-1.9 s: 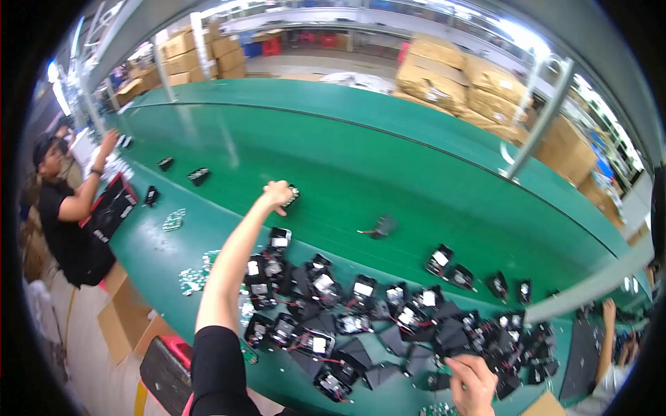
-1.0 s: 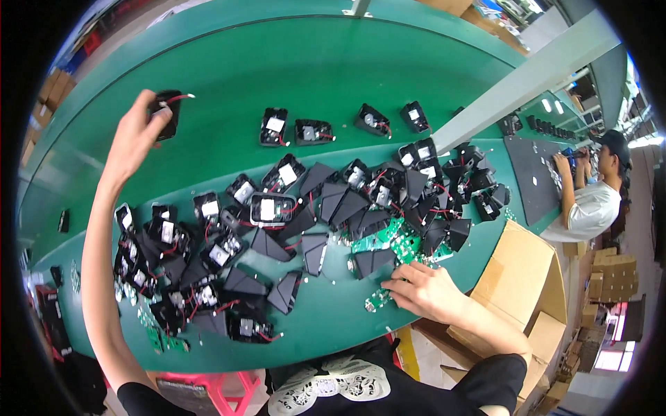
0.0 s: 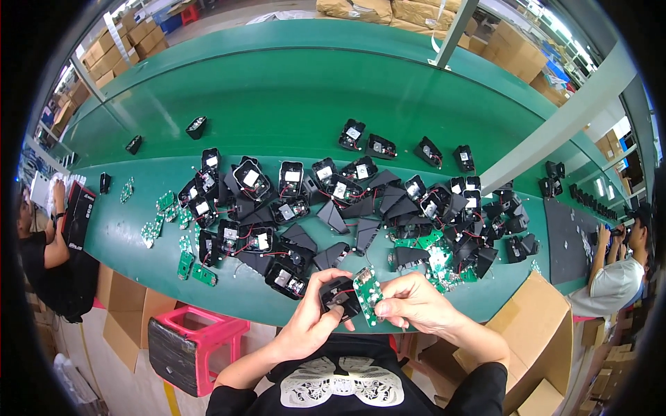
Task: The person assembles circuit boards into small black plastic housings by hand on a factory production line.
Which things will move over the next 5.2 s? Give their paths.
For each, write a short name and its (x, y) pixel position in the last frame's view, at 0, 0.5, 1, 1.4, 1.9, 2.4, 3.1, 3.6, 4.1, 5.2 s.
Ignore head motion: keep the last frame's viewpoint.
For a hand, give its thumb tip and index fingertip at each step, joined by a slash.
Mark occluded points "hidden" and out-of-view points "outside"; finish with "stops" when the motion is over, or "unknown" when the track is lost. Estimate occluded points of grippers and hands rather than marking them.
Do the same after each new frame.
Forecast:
black plastic housing: (340, 297) (340, 296) (347, 296) (344, 298) (345, 298) (335, 292) (340, 299) (341, 293) (342, 293) (351, 306)
green circuit board: (368, 295) (363, 293) (352, 298) (347, 303) (345, 300) (343, 300) (341, 300) (343, 295) (345, 297) (349, 301)
left hand: (341, 307)/(344, 272) (343, 309)/(346, 272) (354, 314)/(350, 266) (349, 312)/(346, 269) (342, 304)/(345, 272) (332, 299)/(339, 259) (342, 318)/(338, 266) (346, 312)/(335, 259) (347, 312)/(336, 259) (354, 318)/(351, 271)
right hand: (378, 305)/(372, 313) (371, 303)/(367, 311) (365, 312)/(373, 311) (364, 319)/(375, 314) (356, 309)/(358, 276) (374, 313)/(366, 303) (366, 310)/(360, 301) (366, 314)/(365, 303) (371, 306)/(364, 297) (362, 311)/(368, 304)

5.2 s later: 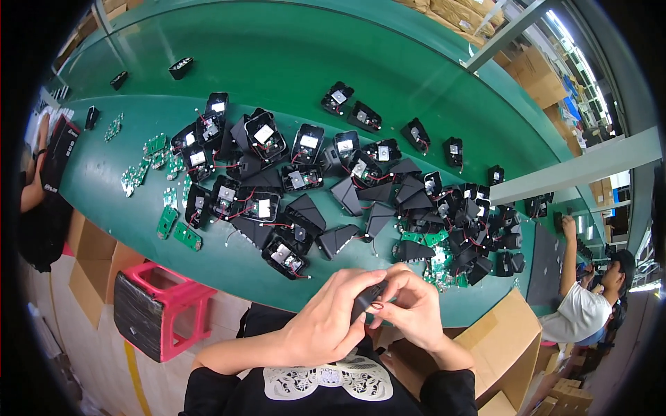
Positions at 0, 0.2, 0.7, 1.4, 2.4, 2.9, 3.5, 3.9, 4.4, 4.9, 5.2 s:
black plastic housing: (366, 300) (364, 293) (360, 299) (354, 294) (330, 287) (314, 254) (315, 253) (209, 53) (202, 63) stops
green circuit board: (364, 294) (364, 294) (361, 302) (354, 303) (330, 286) (315, 253) (315, 255) (224, 70) (199, 66) stops
black plastic housing: (337, 98) (337, 98) (337, 98) (337, 98) (337, 98) (337, 98) (337, 98) (337, 98) (337, 98) (338, 52) (326, 191)
left hand: (366, 313)/(379, 266) (355, 308)/(364, 255) (352, 326)/(370, 272) (354, 312)/(357, 260) (332, 299)/(327, 245) (316, 262)/(319, 216) (317, 265)/(319, 220) (222, 60)/(220, 53) (284, 79)/(317, 78) (266, 63)/(279, 37) (325, 215)/(317, 198)
right hand: (373, 305)/(380, 298) (372, 304)/(385, 294) (380, 310)/(379, 299) (374, 302)/(366, 297) (364, 302)/(351, 287) (358, 274)/(340, 258) (348, 273)/(323, 251) (396, 227)/(389, 211) (458, 223)/(457, 208) (431, 281)/(442, 274) (431, 266)/(441, 258)

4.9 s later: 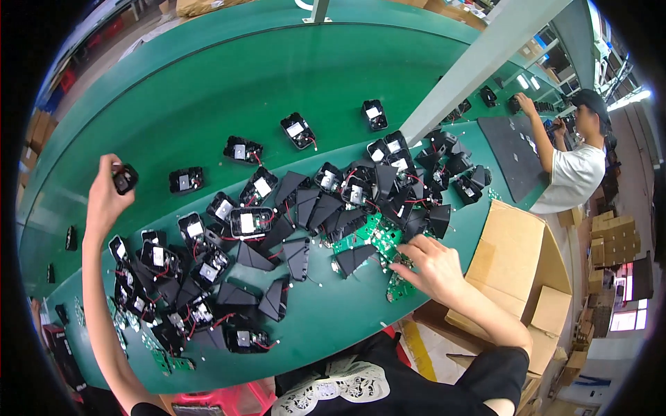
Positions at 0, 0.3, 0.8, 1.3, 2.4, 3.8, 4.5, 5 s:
black plastic housing: (124, 179) (190, 317) (297, 337) (291, 337) (305, 348) (297, 352) (308, 361) (290, 359)
green circuit board: hidden (393, 248) (353, 321) (317, 348) (317, 346) (303, 345) (300, 346) (297, 347)
left hand: (128, 187)/(119, 158) (227, 310)/(220, 290) (307, 334)/(284, 298) (300, 340)/(281, 300) (326, 361)/(302, 315) (302, 351)/(284, 310) (306, 356)/(298, 324) (299, 355)/(279, 318)
right hand: (399, 265)/(405, 251) (393, 247)/(398, 233) (359, 310)/(339, 304) (330, 339)/(316, 325) (328, 340)/(327, 331) (316, 351)/(296, 318) (330, 354)/(328, 350) (334, 356)/(327, 354)

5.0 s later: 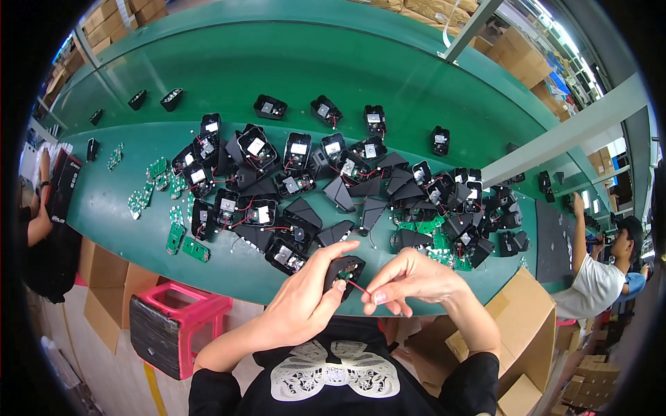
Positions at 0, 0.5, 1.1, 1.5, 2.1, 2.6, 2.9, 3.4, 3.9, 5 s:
black plastic housing: (344, 277) (350, 287) (358, 293) (365, 292) (366, 306) (366, 302) (365, 303) (366, 305) (361, 272) (343, 271)
green circuit board: (347, 276) (351, 288) (360, 296) hidden hidden hidden hidden hidden (361, 271) hidden
left hand: (341, 285)/(349, 241) (345, 304)/(350, 249) (366, 313)/(353, 255) (373, 311)/(363, 255) (377, 314)/(363, 279) (380, 312)/(362, 276) (380, 314)/(360, 278) (377, 313)/(365, 284) (360, 297)/(363, 244) (343, 291)/(345, 235)
right hand: (373, 297)/(362, 298) (366, 301)/(367, 293) (360, 303)/(376, 293) (364, 303)/(383, 292) (364, 312)/(379, 298) (366, 310)/(380, 296) (363, 309)/(380, 296) (362, 309)/(380, 299) (359, 283)/(371, 248) (368, 276)/(359, 264)

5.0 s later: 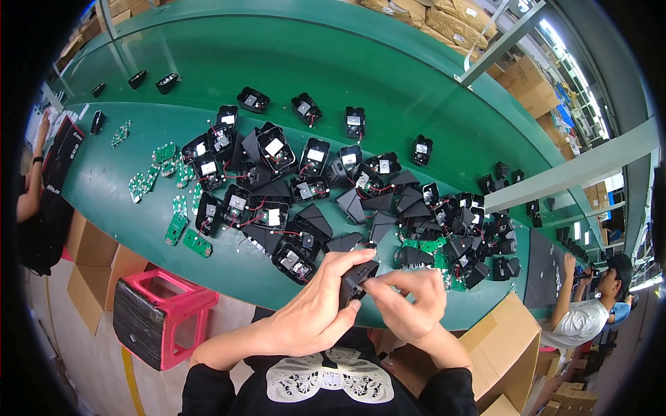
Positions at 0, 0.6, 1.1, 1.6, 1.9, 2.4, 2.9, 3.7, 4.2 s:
black plastic housing: (358, 283) (362, 284) (355, 273) (353, 275) (352, 285) (358, 275) (352, 298) (343, 286) (349, 295)
left hand: (354, 302)/(365, 249) (352, 297)/(369, 252) (350, 293)/(359, 242) (347, 297)/(366, 244) (344, 303)/(360, 247) (347, 294)/(367, 244) (339, 312)/(367, 266) (347, 301)/(342, 253) (348, 303)/(353, 263)
right hand: (376, 289)/(373, 277) (366, 282)/(377, 265) (367, 294)/(373, 269) (377, 280)/(375, 270) (382, 284)/(380, 272) (367, 291)/(368, 280) (385, 311)/(366, 302) (355, 289)/(363, 279) (359, 302)/(364, 292)

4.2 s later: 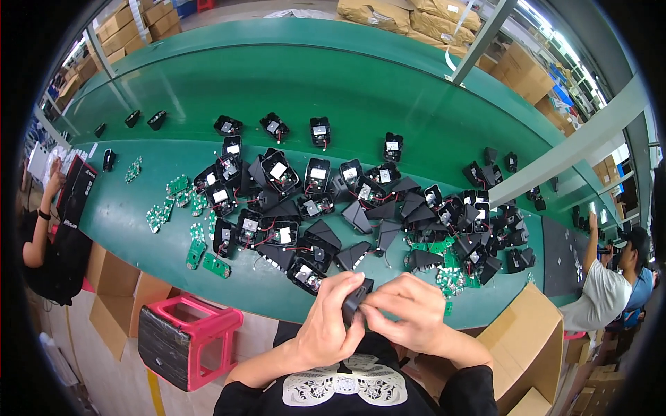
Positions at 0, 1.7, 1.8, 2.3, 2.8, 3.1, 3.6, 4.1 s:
black plastic housing: (357, 300) (337, 275) (313, 245) (181, 132) (176, 123) stops
green circuit board: hidden (336, 268) (310, 242) (182, 131) (176, 121) stops
black plastic housing: (228, 126) (228, 126) (228, 126) (228, 126) (220, 82) (231, 93) (336, 147) (343, 285)
black plastic housing: (274, 127) (274, 127) (274, 127) (274, 127) (246, 120) (271, 107) (509, 220) hidden
left hand: (358, 308)/(355, 268) (337, 280)/(332, 239) (312, 244)/(315, 209) (176, 126)/(176, 126) (210, 143)/(230, 120) (201, 139)/(212, 117) (245, 184)/(262, 170) (329, 288)/(334, 258)
right hand: (367, 306)/(370, 294) (360, 284)/(344, 270) (354, 268)/(340, 249) (345, 168)/(341, 150) (244, 149)/(249, 114) (269, 133)/(267, 103) (489, 240)/(503, 213) (457, 299)/(456, 287)

